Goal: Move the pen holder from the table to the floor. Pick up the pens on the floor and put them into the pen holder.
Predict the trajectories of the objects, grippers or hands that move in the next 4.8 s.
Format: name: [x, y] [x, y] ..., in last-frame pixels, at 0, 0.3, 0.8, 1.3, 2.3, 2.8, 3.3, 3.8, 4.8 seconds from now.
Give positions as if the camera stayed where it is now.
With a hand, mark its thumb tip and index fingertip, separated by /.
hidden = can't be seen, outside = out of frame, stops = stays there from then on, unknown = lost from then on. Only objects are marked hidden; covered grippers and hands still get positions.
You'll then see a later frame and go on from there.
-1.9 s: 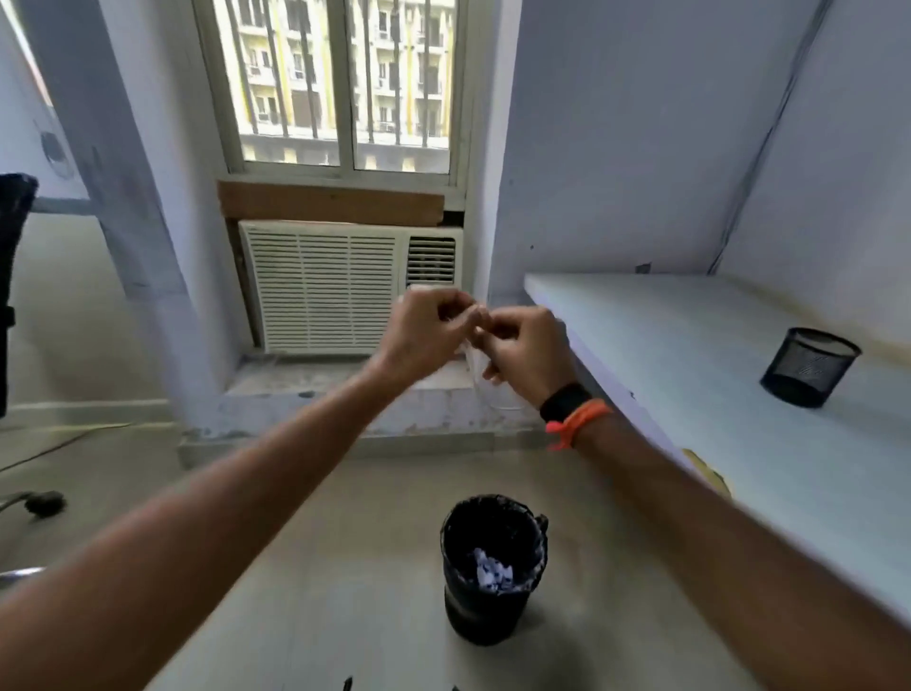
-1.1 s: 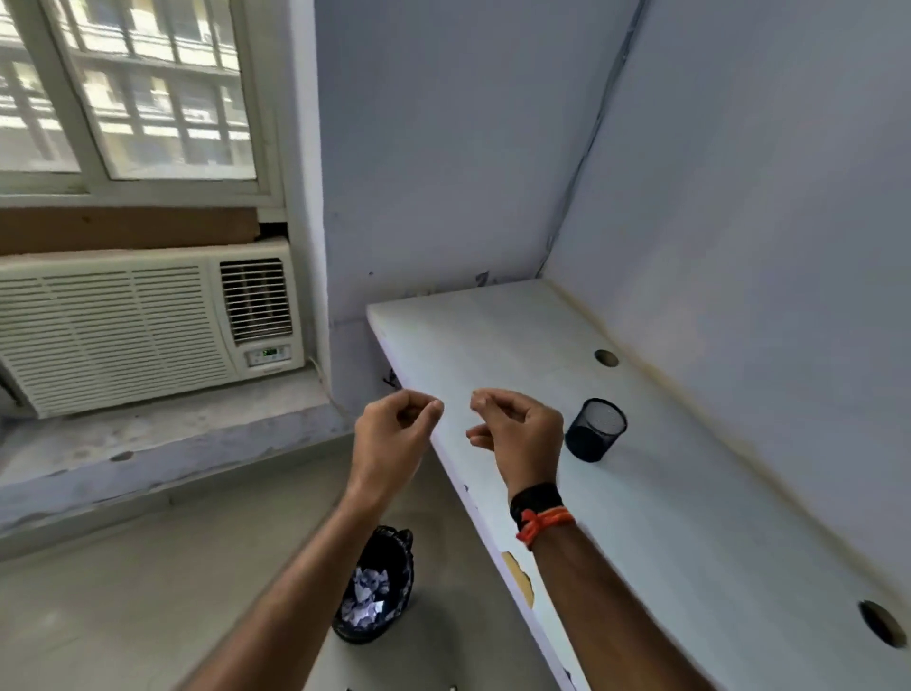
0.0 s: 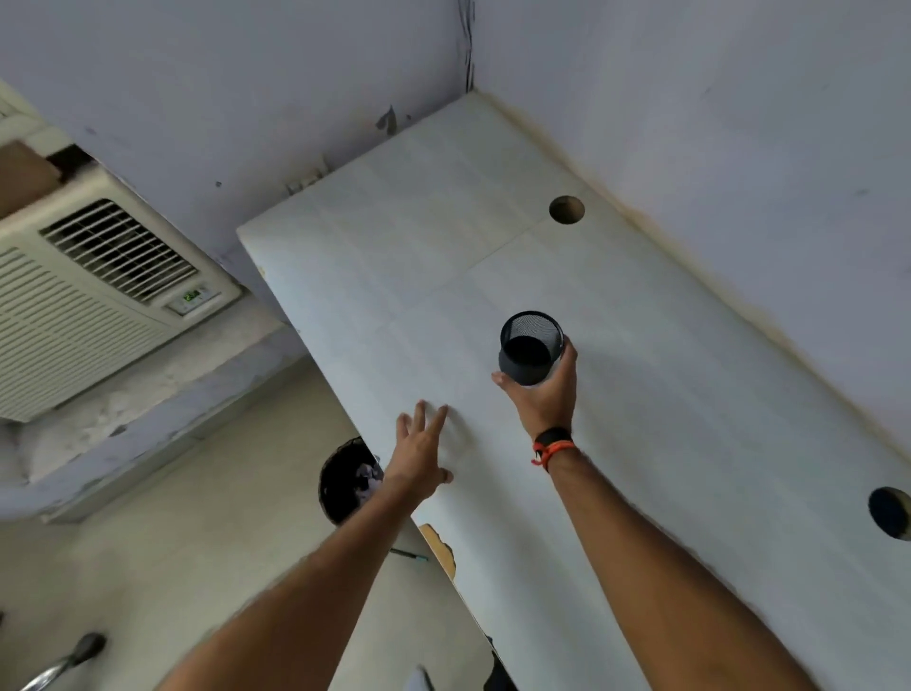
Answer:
black mesh pen holder: [530, 348] [520, 368] [344, 639] outside [375, 683] [381, 629] [381, 637] stops
light blue pen: hidden hidden outside outside outside outside outside [360, 656] [384, 647]
black pen with silver band: hidden hidden hidden hidden outside outside outside outside [328, 680]
left hand: [449, 475]/[442, 404] [445, 468]/[426, 414] outside/[290, 638] outside outside outside outside [360, 657]/[356, 655] outside/[324, 690]
right hand: [494, 376]/[554, 340] [487, 393]/[540, 360] outside/[340, 645] outside outside/[375, 673] [373, 662]/[380, 622] [375, 674]/[381, 631] [396, 668]/[405, 618] [410, 596]/[417, 598]

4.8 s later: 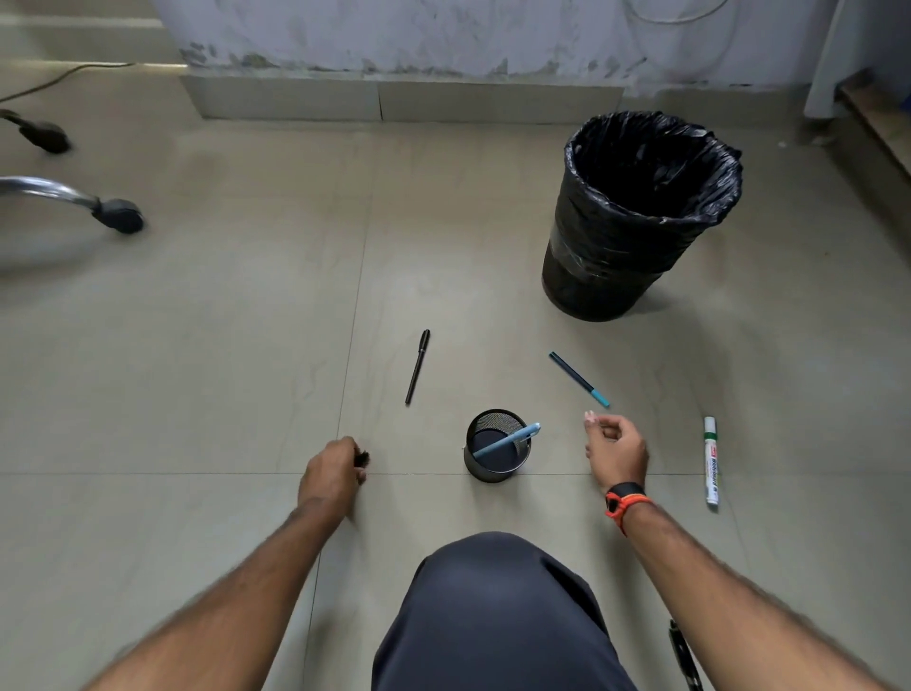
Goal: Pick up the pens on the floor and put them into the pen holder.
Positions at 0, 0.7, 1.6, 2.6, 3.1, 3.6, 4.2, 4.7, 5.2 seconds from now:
black pen with silver band: [359, 460] [485, 409] [497, 446] [497, 446] [497, 446] [497, 446] [497, 446] hidden hidden
dark pen with teal cap: [579, 379] [579, 379] [542, 406] [507, 450] stops
white marker with green cap: [710, 462] [710, 462] [710, 462] [707, 439] [538, 387] [498, 436] [514, 437] stops
slim black pen: [417, 366] [417, 366] [417, 366] [417, 366] [417, 366] [417, 366] [443, 365] [485, 419] [503, 423]
left hand: [357, 469]/[355, 459] [492, 417]/[493, 407] [478, 425]/[477, 411] [429, 522]/[436, 450] [430, 523]/[437, 434] [425, 443]/[419, 430] [446, 390]/[445, 381] [470, 434]/[471, 422] [478, 431]/[485, 394]
right hand: [586, 412]/[590, 427] [583, 418]/[604, 406] [559, 392]/[559, 392] [690, 458]/[709, 464] [537, 383]/[564, 347] [506, 426]/[508, 420] [569, 457]/[567, 461] [574, 434]/[573, 437] [646, 579]/[667, 559]

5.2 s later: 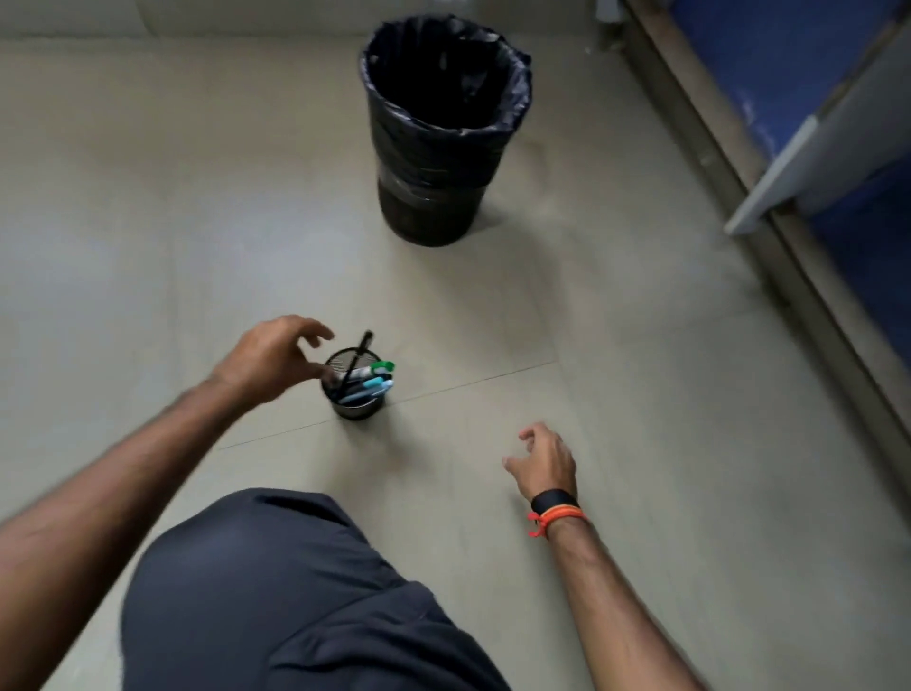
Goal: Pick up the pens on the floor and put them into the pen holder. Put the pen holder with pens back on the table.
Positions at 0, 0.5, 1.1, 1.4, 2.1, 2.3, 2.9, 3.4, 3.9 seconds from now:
black mesh pen holder: [354, 383] [357, 384] [357, 382] [362, 384] [319, 260] [227, 107] hidden hidden hidden
light blue pen: [367, 392] [367, 392] [367, 392] [367, 392] [344, 241] [277, 71] hidden hidden hidden
dark pen with teal cap: [366, 385] [366, 385] [366, 385] [366, 385] [334, 228] [256, 35] hidden hidden hidden
white marker with green cap: [367, 372] [367, 372] [367, 372] [367, 372] [333, 202] outside hidden hidden hidden
slim black pen: [354, 362] [354, 362] [354, 362] [354, 362] [301, 205] outside hidden hidden hidden
thick black click pen: hidden [505, 486] [378, 369] [372, 376] [321, 214] [248, 34] hidden hidden hidden
left hand: [328, 374]/[330, 337] [350, 424]/[343, 342] [368, 416]/[343, 359] [358, 418]/[341, 363] [275, 264]/[292, 237] [164, 87]/[188, 75] unknown
right hand: [506, 461]/[521, 440] [492, 465]/[498, 454] [367, 366]/[380, 361] [380, 400]/[417, 361] [292, 283]/[331, 233] [176, 108]/[251, 60] unknown

